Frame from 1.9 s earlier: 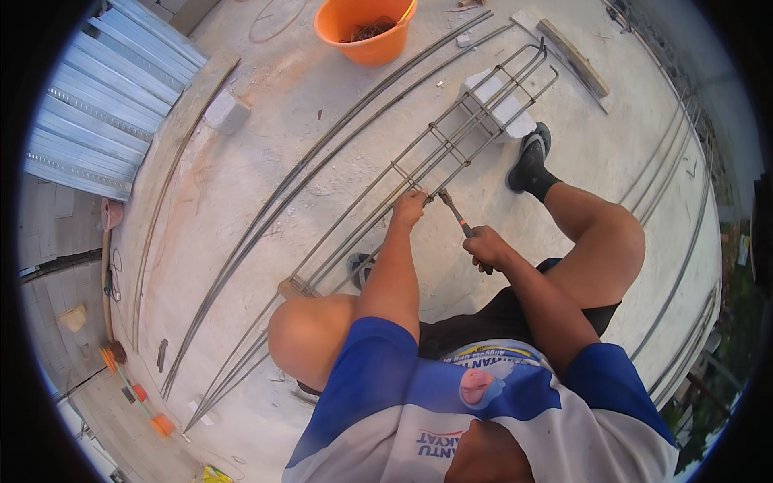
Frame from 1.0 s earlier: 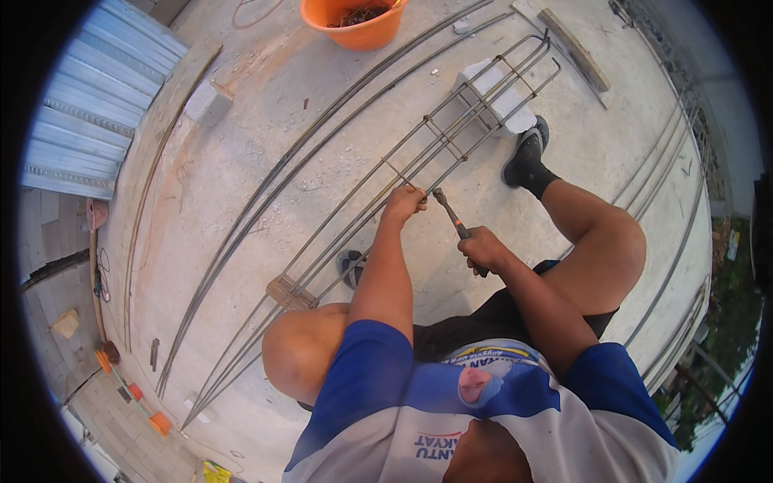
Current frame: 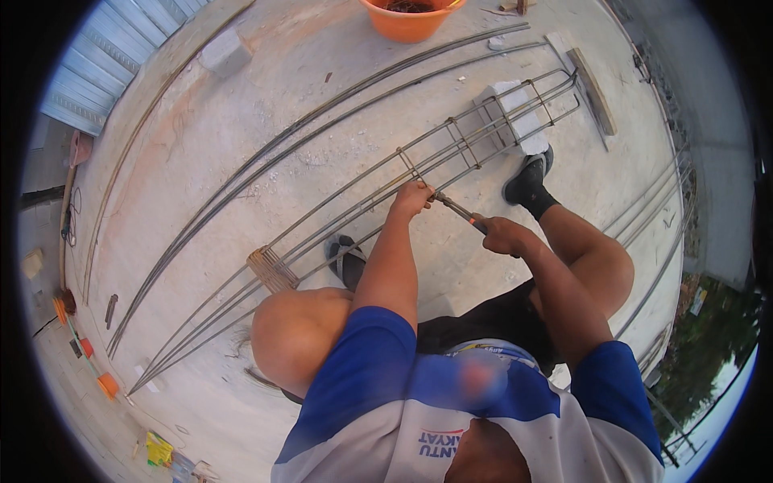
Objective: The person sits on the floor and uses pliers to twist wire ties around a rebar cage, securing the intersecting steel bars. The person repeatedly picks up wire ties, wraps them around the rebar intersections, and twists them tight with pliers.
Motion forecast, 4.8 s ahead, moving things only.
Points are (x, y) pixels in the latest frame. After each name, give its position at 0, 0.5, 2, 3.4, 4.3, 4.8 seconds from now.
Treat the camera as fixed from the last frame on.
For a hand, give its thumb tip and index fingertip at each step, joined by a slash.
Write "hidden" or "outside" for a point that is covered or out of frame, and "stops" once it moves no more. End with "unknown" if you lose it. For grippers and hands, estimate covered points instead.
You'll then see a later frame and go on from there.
metal pliers with orange and black handles: (467, 215) (467, 209) (478, 198) (475, 207) (475, 196) (479, 205)
right hand: (492, 239)/(474, 216) (490, 231)/(475, 211) (496, 198)/(493, 180) (489, 216)/(483, 192) (495, 196)/(494, 182) (495, 211)/(492, 189)

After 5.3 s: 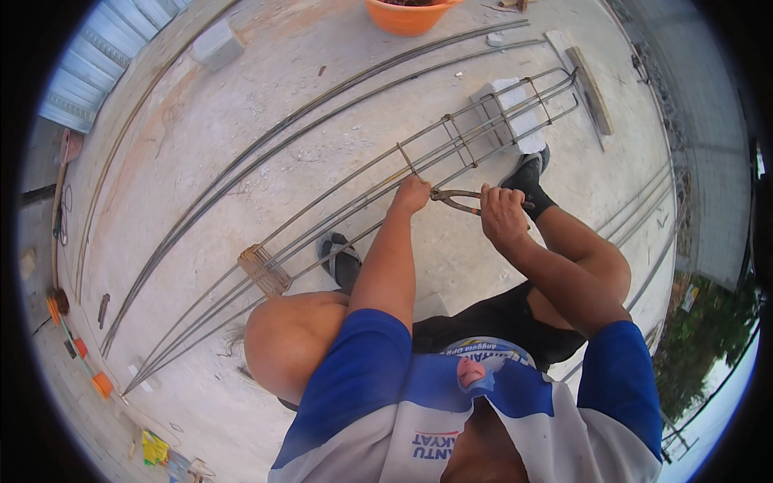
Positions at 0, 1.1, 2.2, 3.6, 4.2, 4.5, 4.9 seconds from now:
metal pliers with orange and black handles: (473, 202) (459, 224) (473, 208) (472, 223) (471, 221) (470, 225) (478, 212)
left hand: (427, 185)/(422, 190) (427, 184)/(422, 197) (471, 207)/(477, 201) (472, 223)/(476, 208) (471, 216)/(479, 203) (465, 224)/(474, 209) (419, 162)/(415, 145)
right hand: (485, 207)/(489, 188) (463, 240)/(471, 237) (497, 217)/(501, 203) (489, 236)/(497, 222) (483, 234)/(492, 219) (478, 245)/(483, 242) (494, 231)/(484, 230)

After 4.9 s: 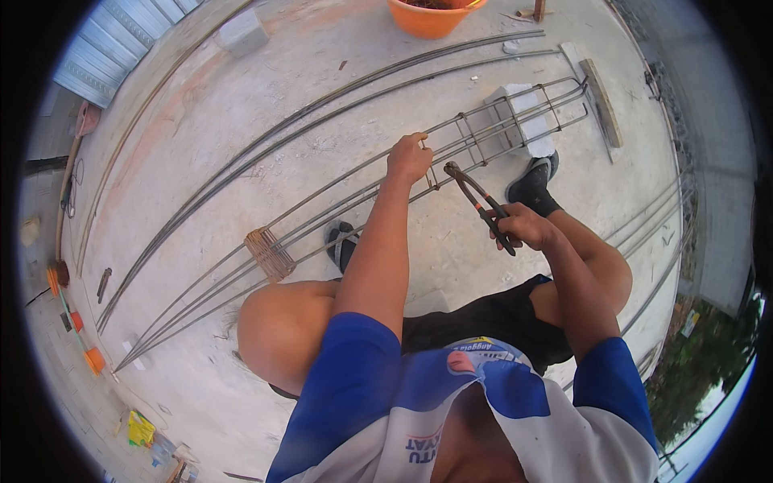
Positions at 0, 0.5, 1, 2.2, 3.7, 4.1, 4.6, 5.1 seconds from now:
metal pliers with orange and black handles: (484, 205) (462, 149) stops
bundle of thin tie wire: (238, 356) (238, 356) (238, 356) (307, 375) hidden (254, 346) hidden hidden
left hand: (430, 156)/(428, 141) (422, 139)/(419, 141) (405, 134)/(395, 127) (320, 345)/(309, 344) (121, 166)/(155, 167) (171, 145)/(211, 168) (230, 193)/(275, 231) (213, 190)/(247, 229)
right hand: (500, 227)/(490, 226) (472, 182)/(476, 153) (474, 181)/(482, 151) (500, 228)/(494, 208) (353, 246)/(310, 157) (353, 230)/(333, 185) (452, 21)/outside (467, 32)/outside

